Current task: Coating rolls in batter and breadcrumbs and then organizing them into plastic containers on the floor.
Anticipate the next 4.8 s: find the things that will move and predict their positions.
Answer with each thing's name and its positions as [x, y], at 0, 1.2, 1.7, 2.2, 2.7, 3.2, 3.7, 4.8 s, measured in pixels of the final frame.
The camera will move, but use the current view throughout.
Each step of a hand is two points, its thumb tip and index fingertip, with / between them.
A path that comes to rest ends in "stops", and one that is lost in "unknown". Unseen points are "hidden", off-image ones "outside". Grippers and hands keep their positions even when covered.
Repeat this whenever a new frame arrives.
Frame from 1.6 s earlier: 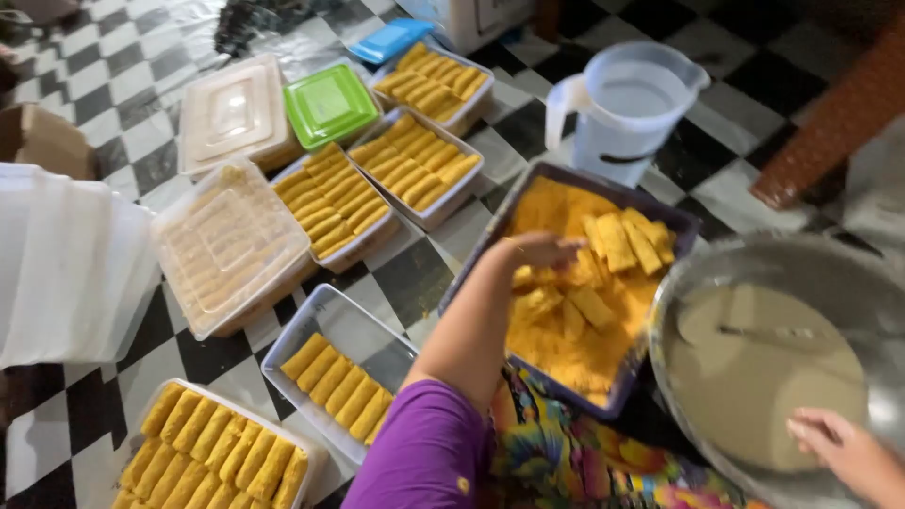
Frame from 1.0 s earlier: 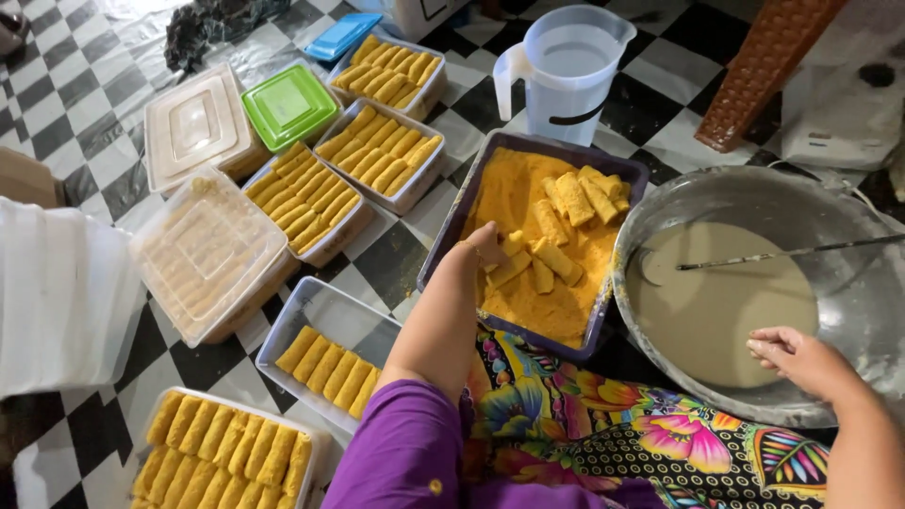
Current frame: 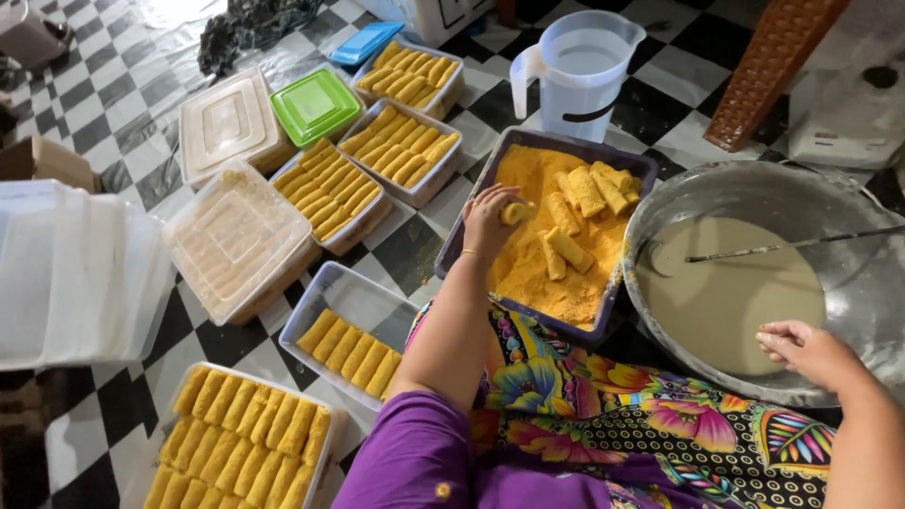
pair of breaded rolls: [515, 213] [415, 317] [441, 336] [417, 330] [414, 322] stops
pair of breaded rolls: [563, 252] [563, 252] [563, 252] [563, 252] [571, 262] [533, 269] [546, 213] [401, 302]
left hand: [522, 222]/[520, 202] [420, 324]/[413, 298] [449, 331]/[440, 321] [417, 324]/[397, 330] [563, 258]/[568, 251] [527, 279]/[539, 272] [534, 197]/[541, 188] [415, 314]/[411, 299]

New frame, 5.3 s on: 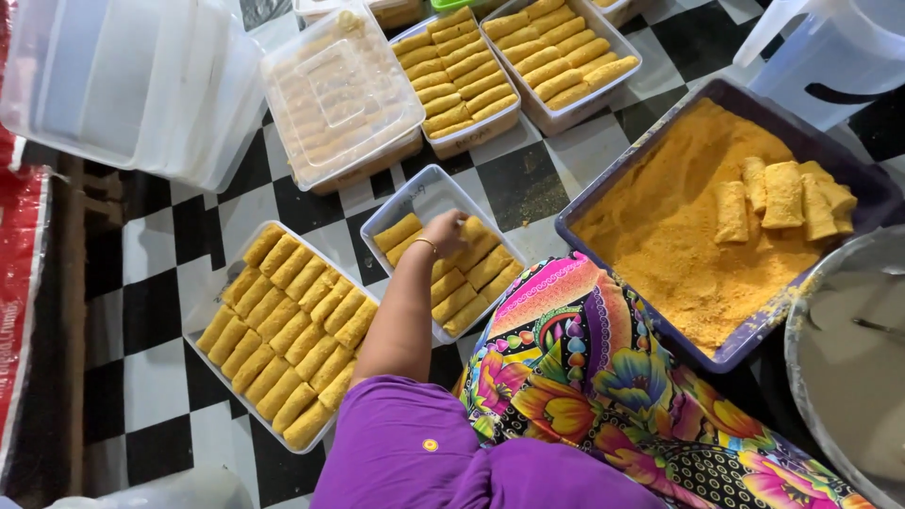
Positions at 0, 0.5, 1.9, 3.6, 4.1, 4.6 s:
breaded roll: [731, 212] [731, 212] [759, 169] [458, 200] [455, 201] hidden
left hand: [467, 246]/[466, 219] [457, 226]/[452, 227] [755, 175]/[772, 151] [463, 218]/[459, 193] [455, 198]/[451, 187] [520, 182]/[504, 179]

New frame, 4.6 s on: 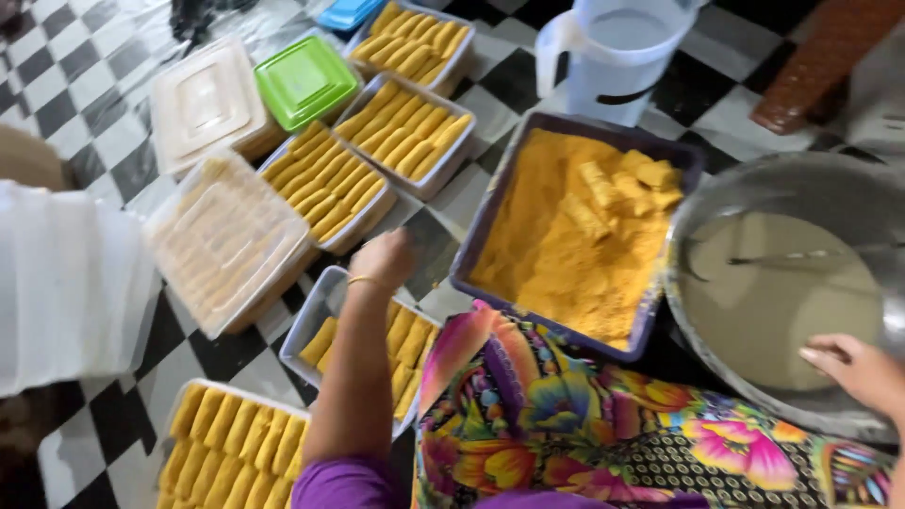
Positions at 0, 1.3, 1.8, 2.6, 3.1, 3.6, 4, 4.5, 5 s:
breaded roll: [584, 216] [523, 209] [345, 280] hidden hidden hidden hidden hidden hidden
breaded roll: [598, 184] [598, 184] [598, 184] [598, 184] [597, 214] [596, 237] [565, 186] [584, 236] [584, 259]
left hand: [415, 258]/[401, 260] [518, 226]/[522, 203] [351, 287]/[335, 272] [426, 212]/[411, 196] [682, 164]/[682, 155] [598, 238]/[634, 225] [557, 183]/[557, 180] [572, 248]/[587, 219] [575, 273]/[585, 253]

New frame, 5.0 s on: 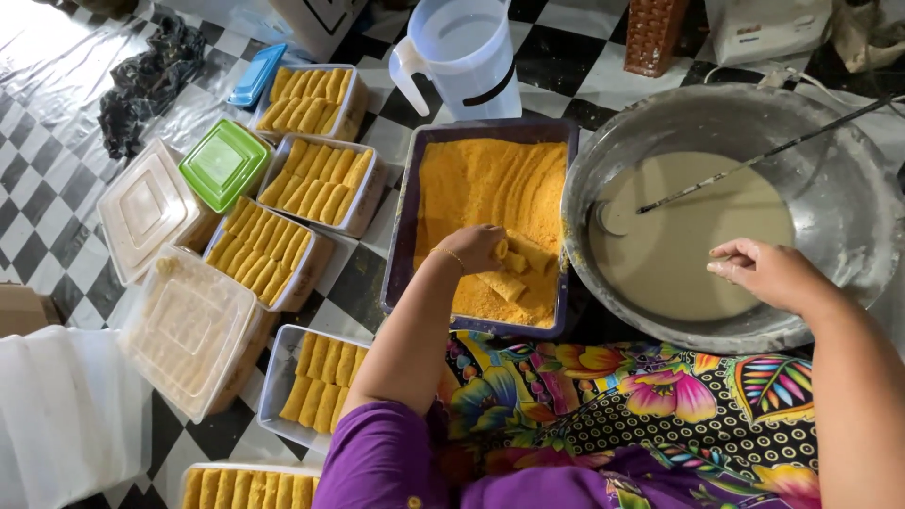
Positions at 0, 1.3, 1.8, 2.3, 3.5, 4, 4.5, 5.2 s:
breaded roll: [502, 252] [396, 216] [382, 391] [380, 389] hidden [376, 411] stops
breaded roll: [501, 284] [501, 284] [501, 284] [501, 284] [426, 246] [361, 385] [373, 395] [359, 403]
breaded roll: [515, 262] [515, 262] [515, 262] [515, 262] [515, 262] [515, 262] [515, 262] [536, 245]
left hand: [496, 268]/[501, 247] [404, 232]/[392, 204] [392, 406]/[377, 379] [386, 397]/[386, 397] [442, 251]/[424, 228] [377, 384]/[361, 362] [380, 391]/[371, 399] [526, 242]/[540, 236]
right hand: [719, 272]/[721, 260] [738, 255]/[735, 244] unknown

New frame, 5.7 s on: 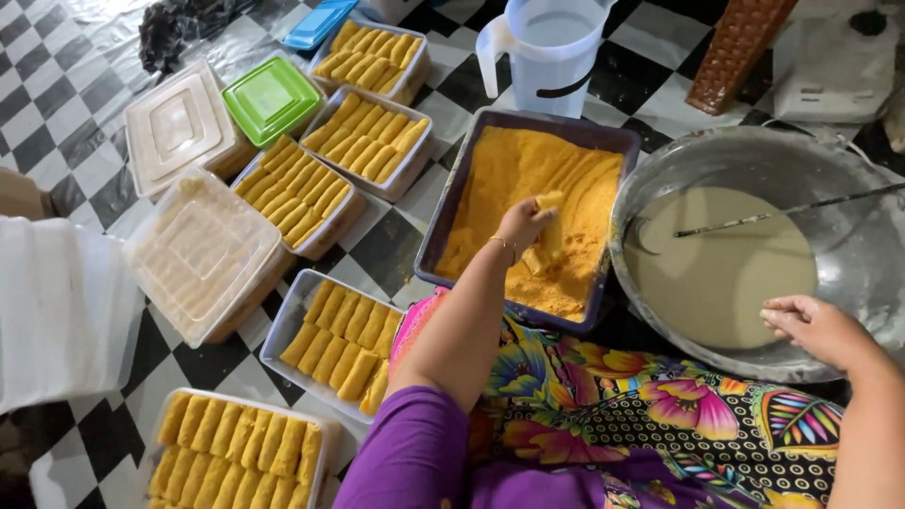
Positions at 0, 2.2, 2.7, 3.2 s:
right hand: [770, 317]/[768, 312] [861, 310]/[887, 288] outside outside

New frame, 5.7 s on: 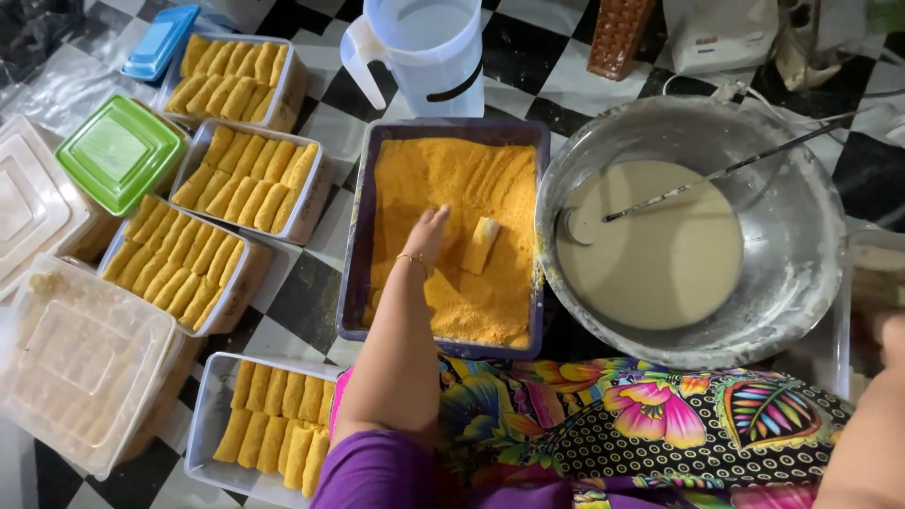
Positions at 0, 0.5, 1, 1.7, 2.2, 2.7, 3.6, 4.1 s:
pale wrapped roll: [481, 245] [471, 262] [475, 254] [510, 163] stops
pale wrapped roll: hidden hidden hidden [840, 237] [666, 220] [704, 212] [453, 272] [483, 247]
left hand: [443, 209]/[438, 213] [485, 262]/[464, 253] [485, 229]/[471, 229] [457, 180]/[445, 167] [518, 212]/[505, 215] [477, 270]/[459, 244] [450, 257]/[434, 248] [461, 215]/[457, 215]

